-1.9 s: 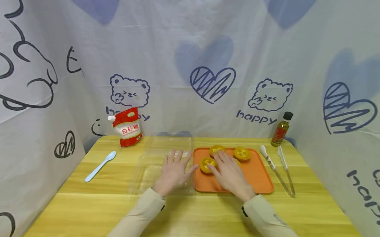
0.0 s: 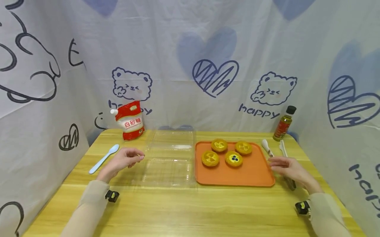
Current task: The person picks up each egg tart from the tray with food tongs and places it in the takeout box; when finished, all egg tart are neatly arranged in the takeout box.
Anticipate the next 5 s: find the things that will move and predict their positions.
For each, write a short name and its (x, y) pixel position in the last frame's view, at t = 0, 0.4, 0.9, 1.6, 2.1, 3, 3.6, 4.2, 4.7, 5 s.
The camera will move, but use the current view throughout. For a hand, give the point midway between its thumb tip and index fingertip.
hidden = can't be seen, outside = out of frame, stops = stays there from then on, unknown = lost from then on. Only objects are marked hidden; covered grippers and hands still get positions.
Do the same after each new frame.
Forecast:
white food tongs: (279, 158) (279, 158) (281, 162) (280, 160) (281, 155) (268, 152) (264, 155) (261, 157) (260, 154) (255, 151)
egg tart with yellow fruit pieces: (243, 147) (243, 147) (243, 147) (243, 147) (243, 147) (243, 147) (243, 147) (243, 148) (242, 145) (238, 140)
right hand: (265, 160) (274, 163) (276, 167) (275, 164) (273, 158) (269, 155) (264, 157) (262, 159) (261, 157) (257, 154)

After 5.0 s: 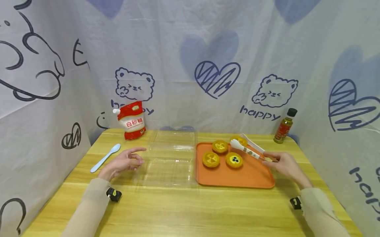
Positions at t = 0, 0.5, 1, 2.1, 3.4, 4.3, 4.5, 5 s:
white food tongs: (256, 151) (239, 150) (228, 150) (208, 154) (182, 159) (173, 161) stops
egg tart with yellow fruit pieces: (239, 142) (222, 141) (211, 142) (189, 147) (164, 156) (157, 161) stops
right hand: (257, 156) (243, 156) (233, 155) (215, 160) (192, 161) (183, 160) stops

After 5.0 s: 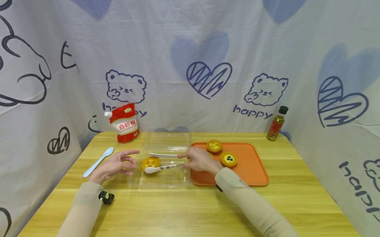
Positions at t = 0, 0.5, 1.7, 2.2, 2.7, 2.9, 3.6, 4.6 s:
white food tongs: (169, 161) (168, 161) (188, 157) (204, 156) (217, 154) (218, 154) (233, 157) (247, 161)
right hand: (179, 160) (178, 159) (199, 159) (212, 159) (223, 158) (225, 158) (239, 161) (251, 165)

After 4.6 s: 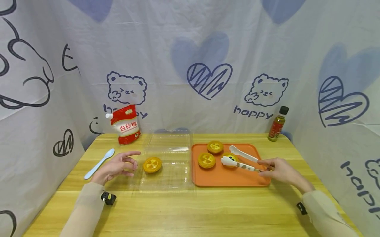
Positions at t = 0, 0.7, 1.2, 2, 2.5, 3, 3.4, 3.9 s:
white food tongs: (248, 162) (248, 161) (249, 164) (245, 163) (241, 159) (232, 155) (225, 155) (215, 156)
egg tart with blueberries: (230, 160) (230, 160) (230, 160) (227, 158) (222, 154) (214, 149) (206, 149) (196, 150)
right hand: (252, 165) (253, 164) (255, 165) (252, 165) (247, 163) (239, 160) (232, 159) (222, 159)

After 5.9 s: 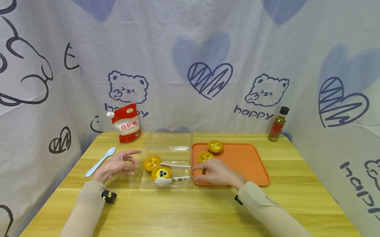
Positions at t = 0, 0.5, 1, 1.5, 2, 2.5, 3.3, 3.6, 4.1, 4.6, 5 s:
white food tongs: (180, 173) (178, 173) (175, 174) (179, 171) (181, 172) (177, 172) (185, 166) (190, 163) (203, 160) (215, 158) (223, 158)
egg tart with blueberries: (161, 174) (159, 176) (157, 177) (159, 176) (158, 177) (153, 178) stops
right hand: (191, 171) (189, 171) (186, 172) (190, 169) (192, 169) (188, 169) (196, 164) (201, 163) (212, 162) (223, 159) (230, 160)

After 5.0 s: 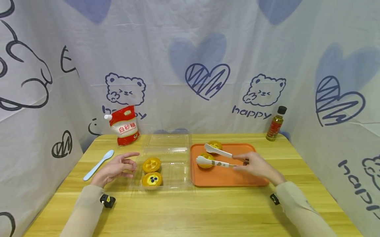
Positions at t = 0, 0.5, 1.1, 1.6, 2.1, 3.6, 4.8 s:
white food tongs: (222, 158) (224, 159) (223, 163) (223, 163) (221, 158) (198, 161) (185, 163)
egg tart with yellow fruit pieces: (205, 161) (205, 161) (205, 161) (205, 160) (203, 153) (179, 157) (170, 165)
right hand: (229, 160) (230, 161) (229, 164) (229, 165) (228, 160) (206, 162) (193, 163)

